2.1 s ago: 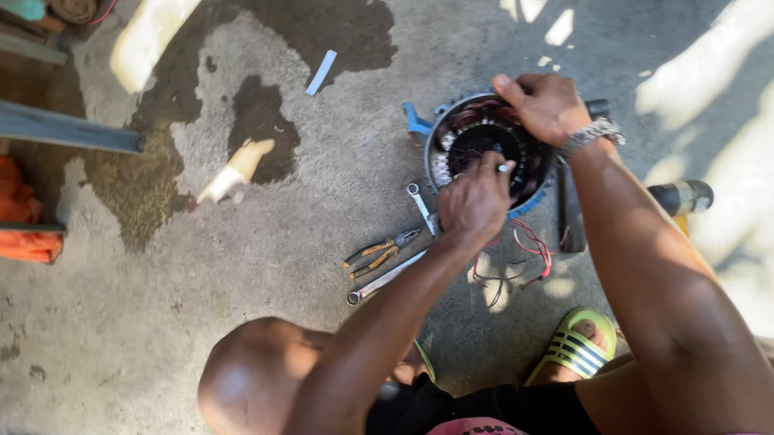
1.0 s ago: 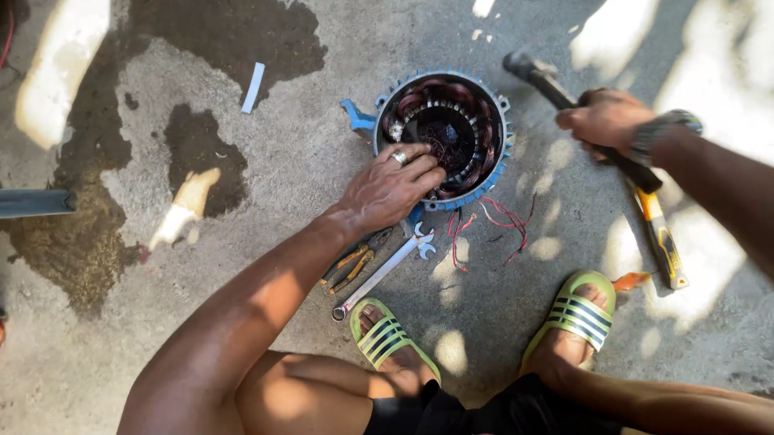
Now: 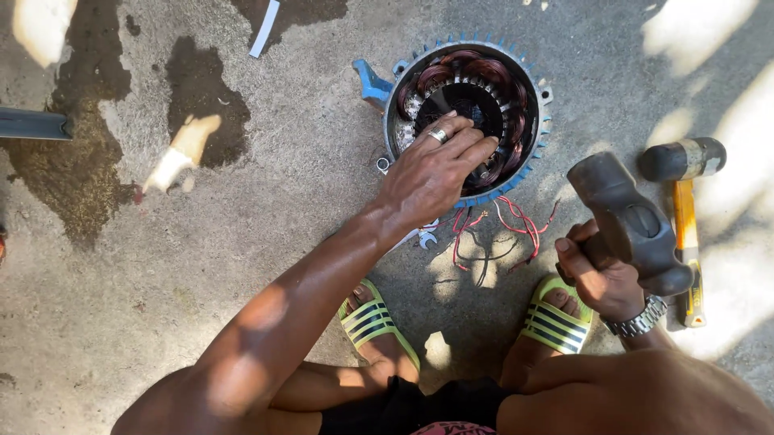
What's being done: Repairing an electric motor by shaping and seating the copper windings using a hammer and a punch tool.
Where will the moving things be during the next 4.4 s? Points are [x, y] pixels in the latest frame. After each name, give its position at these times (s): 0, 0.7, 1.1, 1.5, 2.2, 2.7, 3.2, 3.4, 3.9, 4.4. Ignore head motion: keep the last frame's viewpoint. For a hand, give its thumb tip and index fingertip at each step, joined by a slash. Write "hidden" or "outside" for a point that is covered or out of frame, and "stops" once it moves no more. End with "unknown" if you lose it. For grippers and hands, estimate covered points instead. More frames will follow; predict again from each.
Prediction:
ball-peen hammer: [629, 224] [586, 258] [558, 250] [558, 240] [530, 218] [548, 249] [532, 224] [554, 239] [530, 220] [534, 234]
right hand: [563, 247]/[575, 246] [551, 268]/[551, 249] [562, 249]/[553, 252] [535, 253]/[537, 243] [523, 251]/[534, 236] [522, 258]/[531, 241] [535, 248]/[527, 236] [527, 249]/[524, 239] [517, 253]/[519, 226] [539, 252]/[525, 246]

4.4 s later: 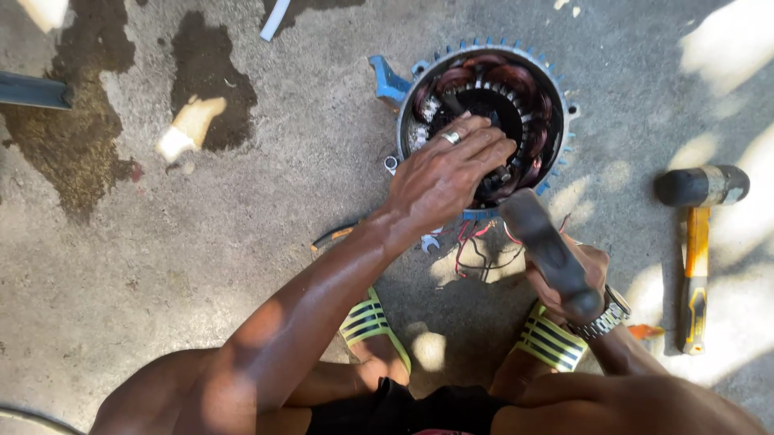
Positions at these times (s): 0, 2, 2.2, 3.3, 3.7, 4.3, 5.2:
ball-peen hammer: [549, 251] [583, 290] [528, 221] [529, 222] [572, 220] [528, 242] [522, 245]
steel chisel punch: [462, 116] [457, 109] [456, 118] [464, 133] hidden hidden [410, 66]
left hand: [484, 165]/[507, 148] [471, 154]/[501, 128] [468, 155]/[496, 132] [462, 144]/[482, 130] [441, 149]/[474, 133] [442, 137]/[464, 135] [420, 67]/[423, 63]
right hand: [555, 272]/[540, 263] [566, 327]/[558, 318] [526, 254]/[543, 246] [516, 258]/[524, 245] [545, 255]/[543, 247] [536, 280]/[536, 270] [522, 280]/[521, 254]

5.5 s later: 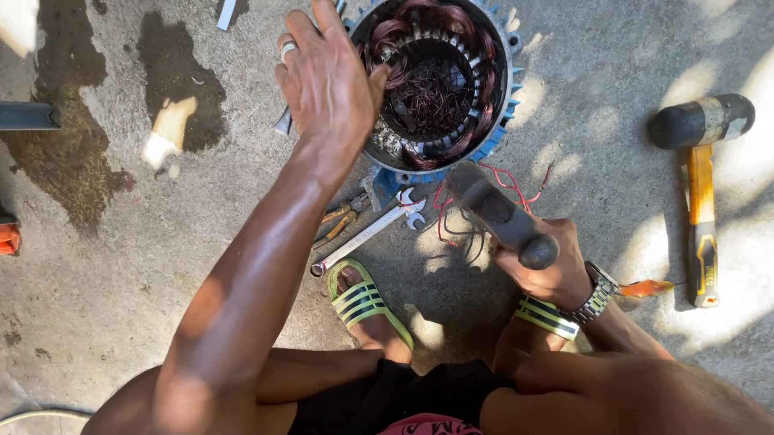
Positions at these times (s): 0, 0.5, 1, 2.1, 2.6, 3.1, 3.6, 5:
ball-peen hammer: [501, 215] [505, 211] [505, 209] [520, 196] [521, 196] [528, 194] [553, 193] [550, 197]
steel chisel punch: [302, 91] [297, 89] [320, 94] [364, 115] [366, 116] [441, 117] [417, 97] [423, 97]
left hand: [377, 66]/outside [347, 60]/[334, 15] [340, 75]/[322, 18] [393, 83]/[382, 38] [394, 88]/[386, 46] [440, 121]/[443, 100] [426, 144]/[461, 124] [431, 132]/[454, 111]
right hand: [503, 256]/[501, 243] [503, 256]/[501, 246] [506, 255]/[503, 246] [507, 243]/[507, 236] [510, 242]/[510, 234] [512, 242]/[514, 229] [519, 244]/[520, 234] [515, 245]/[517, 237]

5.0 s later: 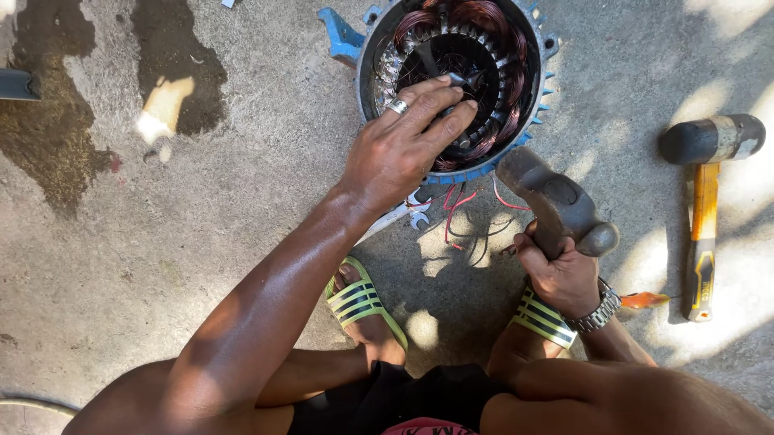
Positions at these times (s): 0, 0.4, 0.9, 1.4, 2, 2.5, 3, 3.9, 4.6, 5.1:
ball-peen hammer: [558, 198] [557, 198] [556, 198] [554, 199] [527, 203] [511, 197] [553, 239] [507, 200] [544, 246] [515, 212]
right hand: [520, 245]/[522, 237] [520, 246]/[522, 237] [520, 245]/[521, 239] [519, 245]/[520, 238] [512, 235]/[524, 222] [502, 234]/[520, 220] [512, 226]/[520, 223] [504, 239]/[526, 225] [509, 230]/[521, 216] [504, 233]/[523, 225]

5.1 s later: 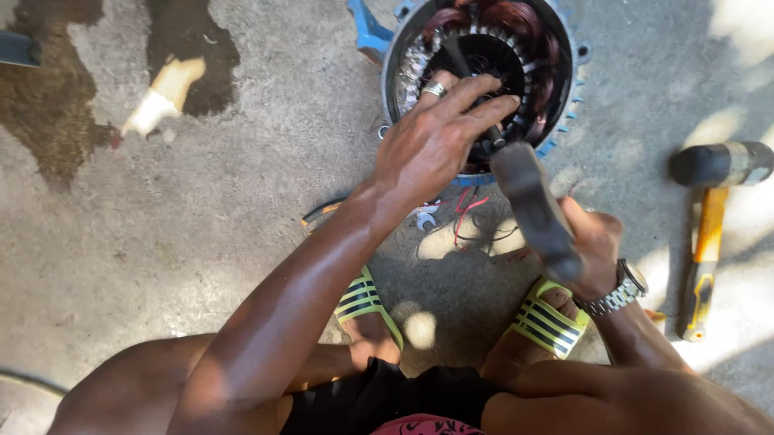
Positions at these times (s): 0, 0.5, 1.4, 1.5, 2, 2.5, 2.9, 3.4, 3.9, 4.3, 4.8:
ball-peen hammer: [536, 210] [559, 268] [527, 211] [556, 260] [519, 183] [554, 253] [552, 241] [553, 215] [553, 219] [561, 218] [554, 224]
steel chisel punch: [473, 87] [475, 79] [470, 76] [476, 68] [470, 66] [469, 70] [469, 68] [465, 69] [464, 74] [457, 68] [469, 76]
left hand: [467, 112]/[511, 91] [470, 107]/[513, 81] [472, 104]/[511, 75] [465, 103]/[512, 76] [472, 105]/[507, 74] [461, 100]/[506, 72] [461, 98]/[503, 74] [468, 102]/[495, 89] [471, 101]/[495, 93] [460, 90]/[489, 87] [470, 109]/[499, 95]
right hand: [522, 231]/[544, 224] [529, 232]/[532, 222] [522, 224]/[553, 218] [535, 230]/[551, 223] [517, 210]/[542, 213] [527, 219]/[536, 212] [533, 215]/[541, 206] [523, 228]/[543, 207] [530, 224]/[550, 227] [535, 226]/[542, 219] [525, 234]/[537, 219]

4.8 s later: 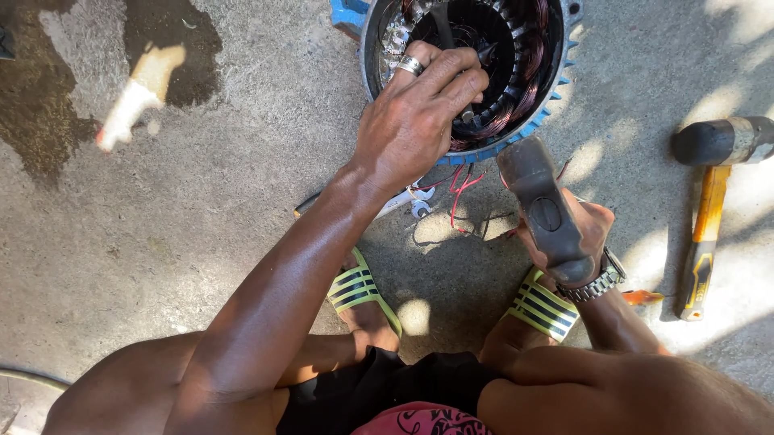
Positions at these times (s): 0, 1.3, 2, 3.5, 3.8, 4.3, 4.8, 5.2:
ball-peen hammer: [545, 210] [536, 214] [532, 223] [556, 255] [521, 200] [530, 239] [503, 200] [513, 208]
left hand: [456, 95]/[484, 79] [452, 102]/[490, 82] [463, 103]/[499, 74] [464, 93]/[493, 67] [470, 93]/[492, 67] [468, 94]/[489, 65] [472, 91]/[490, 66] [463, 86]/[482, 62]
right hand: [516, 222]/[528, 206] [518, 214]/[534, 197] [522, 211]/[544, 204] [522, 213]/[525, 193] [518, 210]/[538, 199] [509, 209]/[536, 214] [515, 199]/[537, 202] [517, 210]/[534, 202]

